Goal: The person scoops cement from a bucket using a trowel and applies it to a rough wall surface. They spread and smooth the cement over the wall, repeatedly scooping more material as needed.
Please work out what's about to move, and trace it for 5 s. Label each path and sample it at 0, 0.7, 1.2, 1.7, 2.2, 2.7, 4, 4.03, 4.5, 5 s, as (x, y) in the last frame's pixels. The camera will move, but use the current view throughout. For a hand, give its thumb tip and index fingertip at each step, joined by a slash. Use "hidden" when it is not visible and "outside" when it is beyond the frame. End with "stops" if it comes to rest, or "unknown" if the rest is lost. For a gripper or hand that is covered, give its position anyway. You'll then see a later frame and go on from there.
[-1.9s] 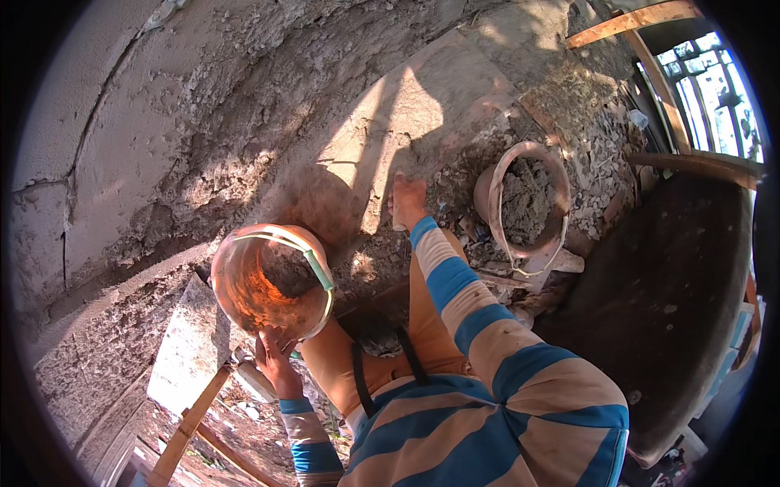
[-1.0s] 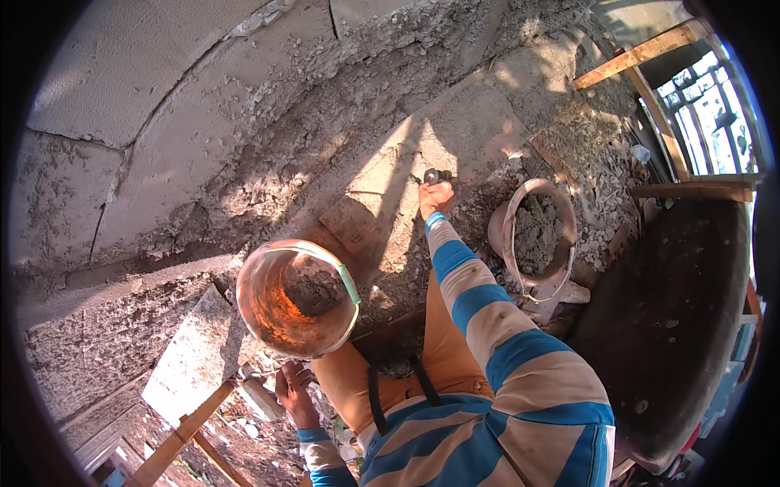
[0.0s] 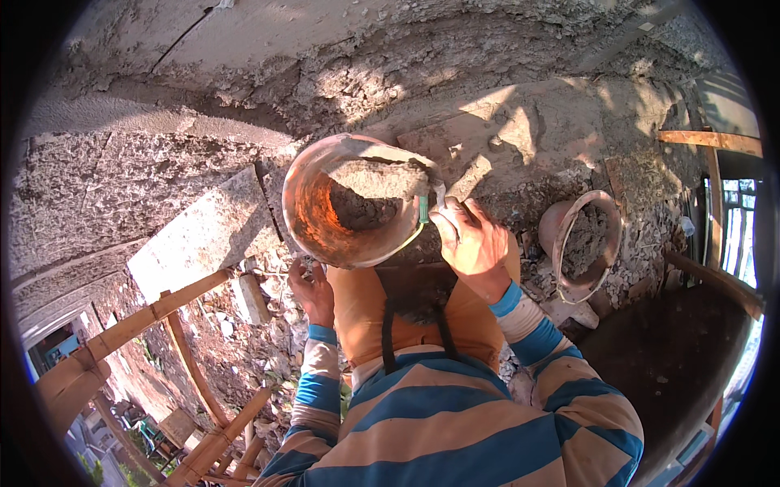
steel trowel with wooden handle: (405, 185) (501, 185) (538, 149) (535, 142) (521, 155) (479, 141) (622, 150) (623, 150) (604, 129) (598, 127)
left hand: (314, 263)/(297, 259) (356, 273)/(354, 262) (355, 278)/(355, 268) (352, 281)/(353, 272) (366, 280)/(362, 271) (365, 281)/(359, 269) (422, 195)/(403, 196) (422, 201)/(403, 201) (413, 221)/(401, 219) (409, 224)/(398, 220)
right hand: (440, 222)/(446, 208) (495, 199)/(486, 206) (529, 150)/(522, 155) (528, 153)/(525, 162) (519, 186)/(516, 190) (483, 199)/(485, 184) (613, 160)/(613, 169) (613, 160)/(613, 169) (598, 137)/(599, 146) (594, 141)/(596, 148)

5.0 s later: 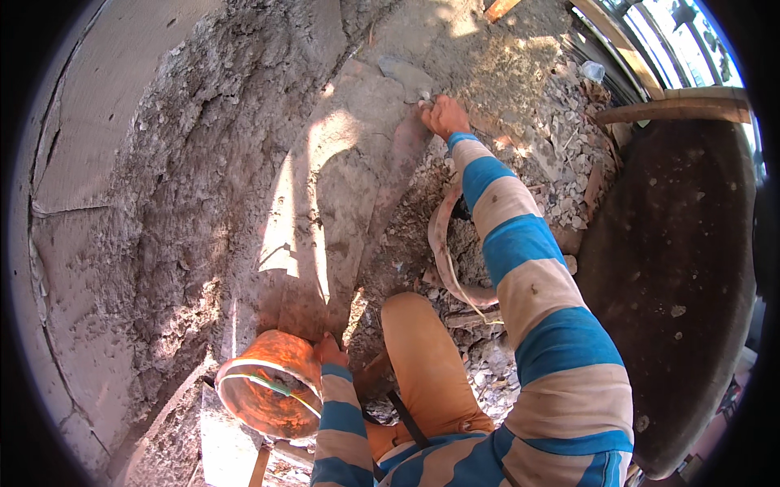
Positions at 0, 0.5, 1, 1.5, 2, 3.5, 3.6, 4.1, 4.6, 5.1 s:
steel trowel with wooden handle: (416, 85) (392, 110) (403, 121) (403, 142) (375, 131) (401, 150) (418, 138) (384, 155) (363, 160) (250, 368)
left hand: (336, 331)/(329, 331) (340, 349)/(321, 337) (332, 330)/(329, 332) (348, 329)/(341, 325) (353, 343)/(338, 343) (355, 427)/(346, 419) (342, 431)/(330, 425) (321, 437)/(308, 431) (309, 433)/(307, 421) (307, 438)/(303, 423)
right hand: (423, 106)/(434, 108) (403, 121)/(417, 115) (411, 125)/(426, 131) (410, 137)/(426, 135) (390, 142)/(404, 154) (410, 164)/(426, 165) (416, 159)/(429, 164) (387, 164)/(399, 163) (379, 169)/(393, 182) (294, 370)/(296, 356)

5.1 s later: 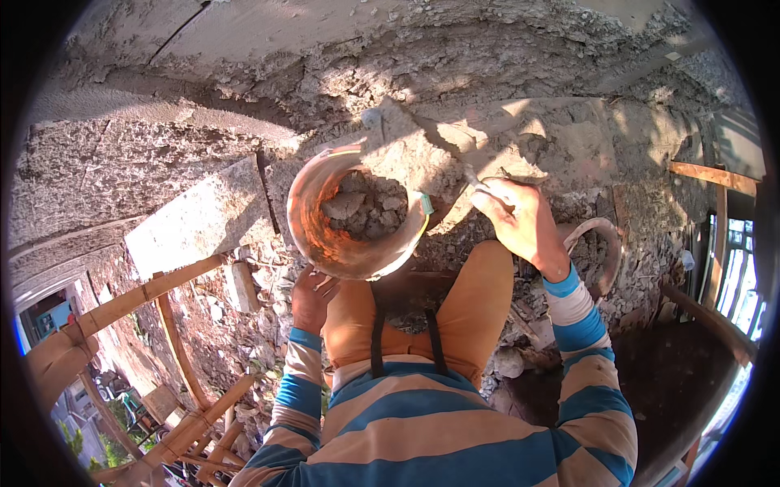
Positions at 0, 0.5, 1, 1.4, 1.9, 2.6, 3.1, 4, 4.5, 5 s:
steel trowel with wooden handle: (433, 162) (580, 146) (605, 133) (566, 138) (588, 160) (531, 159) (470, 166) (514, 207) (492, 146) (502, 131)
left hand: (314, 275)/(316, 262) (310, 274)/(315, 263) (309, 261)/(310, 259) (313, 259)/(311, 256) (313, 270)/(314, 262) (313, 273)/(315, 259) (313, 271)/(315, 257) (314, 277)/(314, 261) stops
right hand: (482, 198)/(486, 193) (580, 169)/(580, 179) (596, 153)/(601, 156) (576, 172)/(582, 165) (572, 173)/(570, 183) (525, 180)/(516, 190) (490, 223)/(491, 219) (489, 209)/(485, 213) (475, 151)/(466, 156) (489, 132)/(486, 146)

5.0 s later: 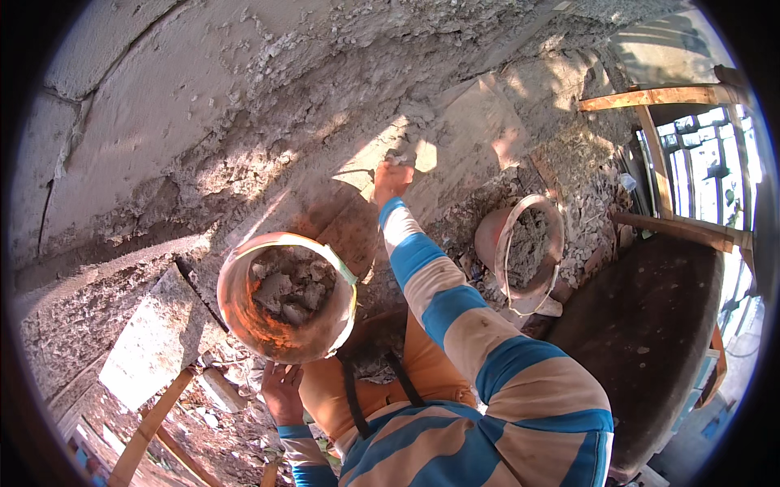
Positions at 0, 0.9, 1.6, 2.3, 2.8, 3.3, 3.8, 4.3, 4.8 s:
steel trowel with wooden handle: (405, 145) (423, 136) (345, 239) (438, 120) (401, 107) (420, 129) (388, 191) (360, 143) (384, 143)
right hand: (391, 152)/(393, 166) (407, 147)/(406, 155) (379, 300)/(380, 283) (417, 127)/(417, 136) (383, 109)/(378, 114) (403, 167)/(401, 179) (401, 254)/(405, 241) (347, 148)/(348, 158) (384, 148)/(367, 151)

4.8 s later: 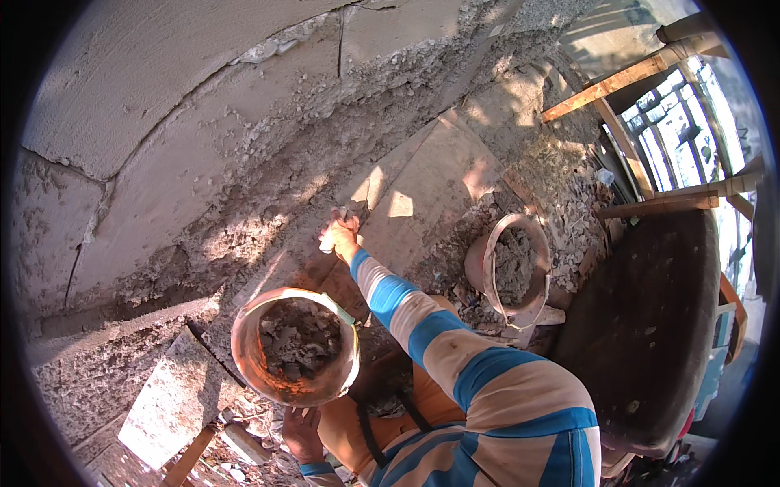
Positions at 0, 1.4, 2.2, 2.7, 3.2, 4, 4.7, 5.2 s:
steel trowel with wooden handle: (346, 207) (397, 283) (537, 306) (544, 287) (411, 267) (289, 365) (285, 340) (259, 281)
orange bucket with green handle grip: (295, 347) (295, 347) (295, 347) (295, 347) (295, 347) (281, 361) (291, 356) (312, 332)
left hand: (289, 420)/(292, 399) (279, 409)/(280, 392) (281, 436)/(272, 426) (274, 403)/(275, 390) (266, 404)/(261, 394) (242, 401)/(254, 391) (271, 397)/(271, 385) (266, 387)/(274, 376)
right hand: (347, 212)/(333, 217) (392, 335)/(400, 329) (506, 300)/(504, 300) (516, 307)/(526, 306) (406, 310)/(409, 299) (303, 400)/(290, 384) (295, 388)/(299, 385) (281, 347)/(277, 331)

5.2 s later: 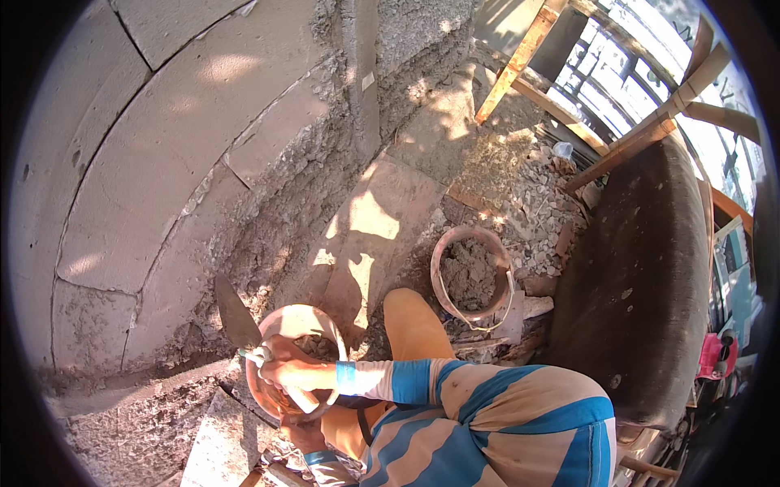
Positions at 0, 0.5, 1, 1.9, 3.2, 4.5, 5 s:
steel trowel with wooden handle: (245, 331) (397, 118) (512, 124) (454, 185) (443, 146) (436, 169) (451, 136)
orange bucket with green handle grip: (296, 363) (392, 183) (506, 158) stops
left hand: (278, 413)/(287, 405) (333, 311)/(325, 305) (322, 322)/(316, 322) (384, 232)/(369, 193) (382, 243)/(362, 202) stops
right hand: (263, 373)/(264, 363) (407, 168)/(407, 163) (509, 152)/(512, 147) (452, 208)/(458, 209) (456, 156)/(457, 147) (435, 173)/(437, 190) (456, 151)/(448, 164)

